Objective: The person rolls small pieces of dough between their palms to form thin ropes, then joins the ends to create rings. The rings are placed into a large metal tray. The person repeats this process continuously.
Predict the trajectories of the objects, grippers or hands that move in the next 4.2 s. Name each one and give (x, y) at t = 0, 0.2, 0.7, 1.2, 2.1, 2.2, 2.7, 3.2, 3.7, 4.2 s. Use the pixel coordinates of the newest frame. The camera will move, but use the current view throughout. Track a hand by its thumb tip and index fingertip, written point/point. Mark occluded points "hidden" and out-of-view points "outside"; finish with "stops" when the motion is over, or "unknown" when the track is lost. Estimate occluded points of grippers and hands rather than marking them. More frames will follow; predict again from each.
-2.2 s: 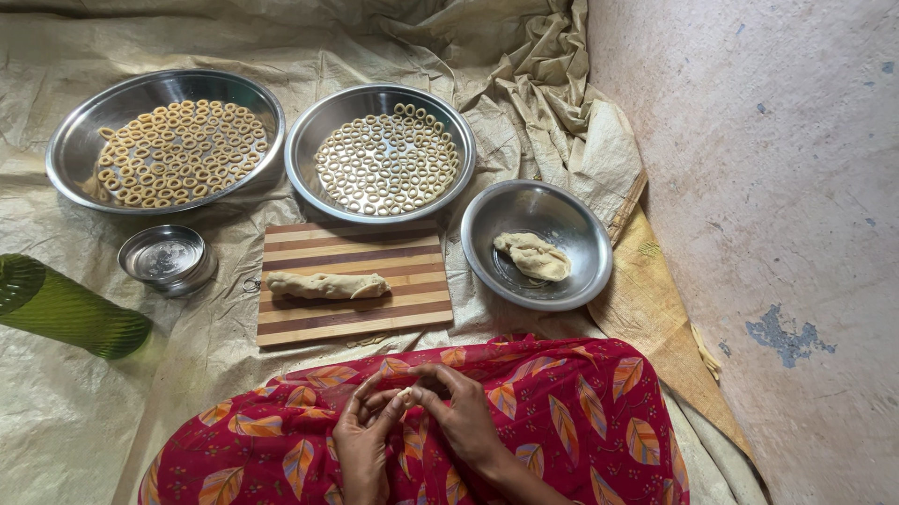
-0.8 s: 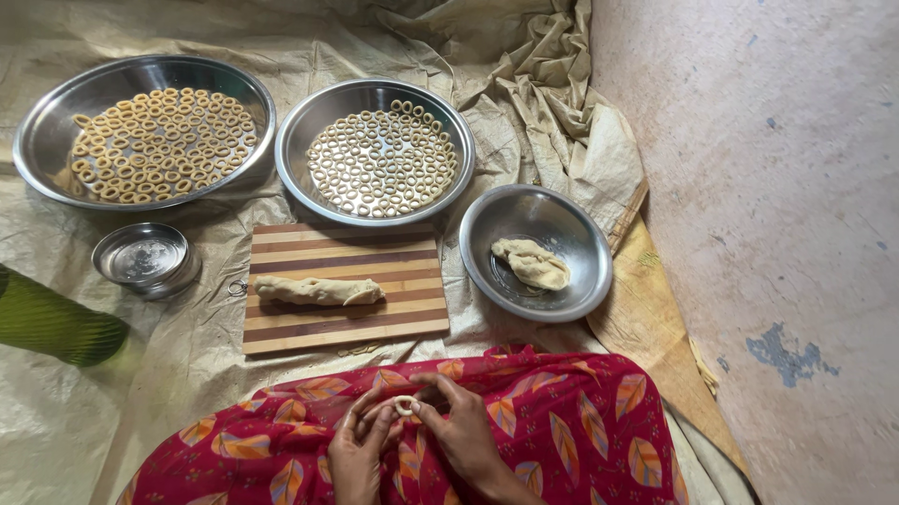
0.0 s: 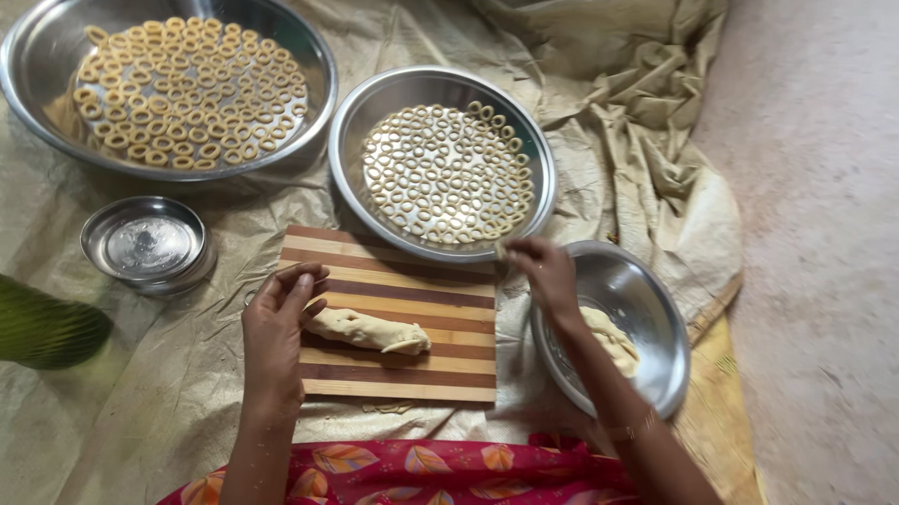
small dough ring: (501, 251) (488, 231) (484, 240) (489, 243) (493, 241) (493, 239) (489, 237) (489, 240) (489, 240) hidden
left hand: (303, 284)/(315, 275) (303, 281)/(316, 272) (303, 282)/(318, 274) (305, 283)/(319, 274) (306, 282)/(319, 274) (308, 283)/(320, 274) (318, 286)/(324, 274) stops
right hand: (507, 264)/(500, 257) (491, 238)/(488, 238) (488, 243)/(484, 243) (504, 239)/(487, 244) (503, 236)/(488, 241) (503, 236)/(489, 242) (510, 236)/(493, 229) (476, 227)/(471, 228) (399, 234)/(397, 212) (507, 282)/(494, 268)

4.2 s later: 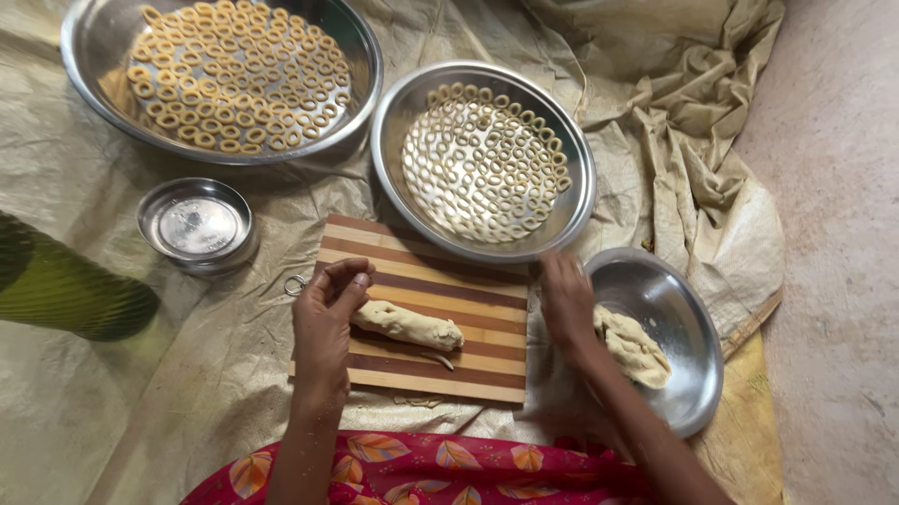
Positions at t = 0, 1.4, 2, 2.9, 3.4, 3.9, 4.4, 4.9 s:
small dough piece (thin rope / ring): hidden hidden (436, 331) (422, 347) (424, 338) hidden hidden hidden
left hand: (365, 277)/(366, 264) (422, 383)/(419, 325) (414, 387)/(409, 327) (402, 322)/(409, 300) (408, 329)/(413, 303) (382, 358)/(440, 353) (387, 363)/(438, 353) (408, 336)/(442, 344)
right hand: (537, 284)/(525, 268) (436, 340)/(431, 327) (441, 331)/(436, 325) (424, 353)/(429, 332) (436, 350)/(424, 328) (401, 358)/(449, 311) (402, 350)/(449, 311) (414, 355)/(458, 326)

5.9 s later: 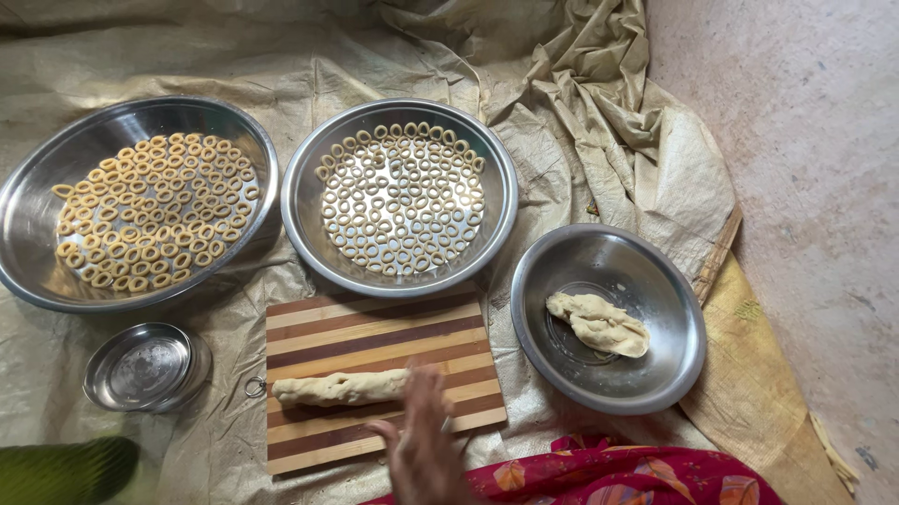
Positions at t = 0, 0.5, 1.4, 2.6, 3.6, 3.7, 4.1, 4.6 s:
small dough piece (thin rope / ring): hidden hidden (446, 458) (376, 433) (378, 444) (376, 456) (376, 431) (366, 473)
left hand: (382, 417)/(413, 371) (399, 424)/(423, 374) (381, 409)/(460, 373) (291, 401)/(379, 337) (303, 398)/(387, 338) (303, 398)/(386, 338) (302, 399)/(388, 339) (294, 399)/(374, 336)
right hand: (378, 417)/(407, 363) (391, 427)/(403, 379) (429, 353)/(437, 301) (422, 446)/(414, 357) outside/(365, 446) outside/(365, 446) (414, 461)/(382, 385) outside/(350, 469)

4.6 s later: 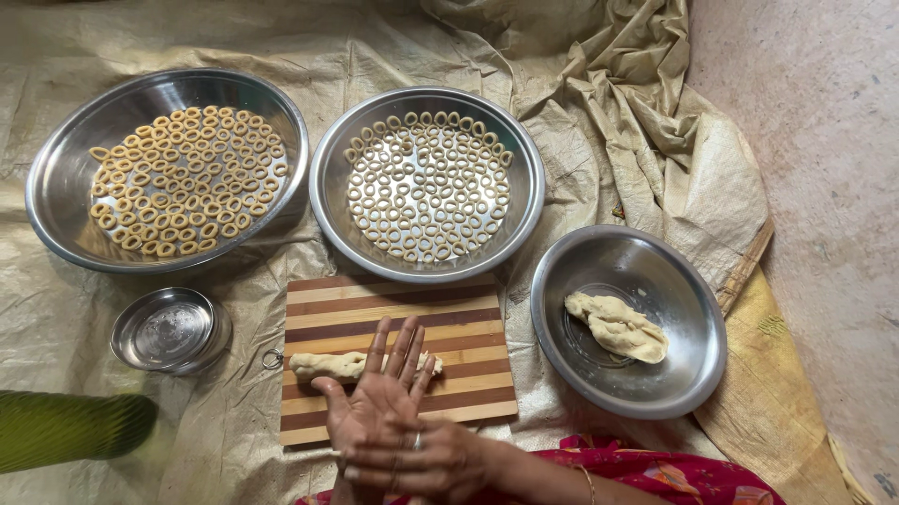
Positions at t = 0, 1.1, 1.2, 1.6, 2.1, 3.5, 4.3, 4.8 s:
small dough piece (thin rope / ring): (377, 452) (378, 412) (381, 394) (422, 344) (405, 355) (421, 363) (391, 353) (401, 356)
left hand: (310, 373)/(393, 318) (298, 373)/(380, 315) (323, 364)/(392, 319) (404, 362)/(417, 362) (393, 360)/(401, 357) (414, 372)/(410, 370) (390, 362)/(387, 349) (389, 361)/(394, 347)
right hand: (405, 499)/(361, 447) (403, 398)/(407, 383) (415, 378)/(417, 370) (437, 335)/(429, 332) (425, 364)/(425, 356) (431, 353)/(431, 344) (431, 374)/(400, 338) (416, 360)/(409, 349)

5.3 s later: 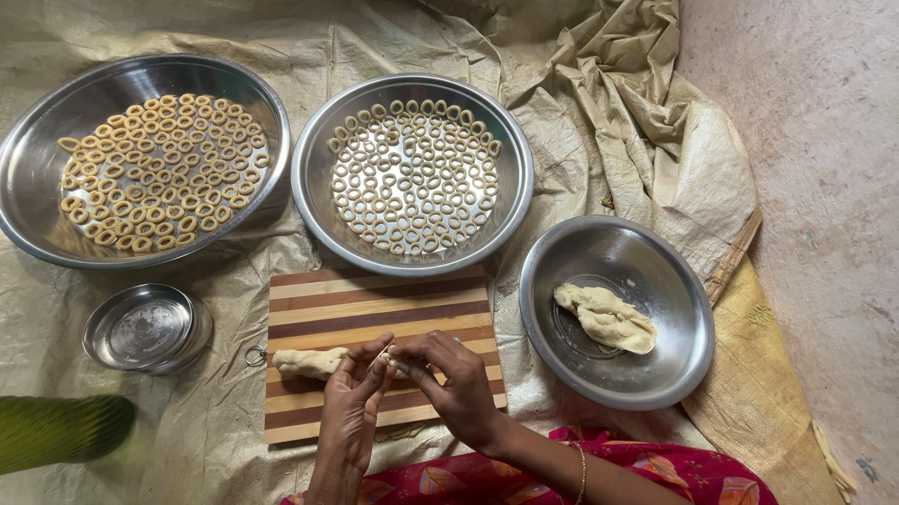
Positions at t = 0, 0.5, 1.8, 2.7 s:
small dough piece (thin rope / ring): (388, 356) (392, 355) (516, 162) (505, 164)
left hand: (385, 361)/(376, 343) (384, 362)/(365, 332) (403, 372)/(399, 353) (400, 366)/(396, 349)
right hand: (403, 365)/(396, 348) (405, 359)/(400, 350) (523, 161)/(514, 165) (510, 166)/(505, 164)

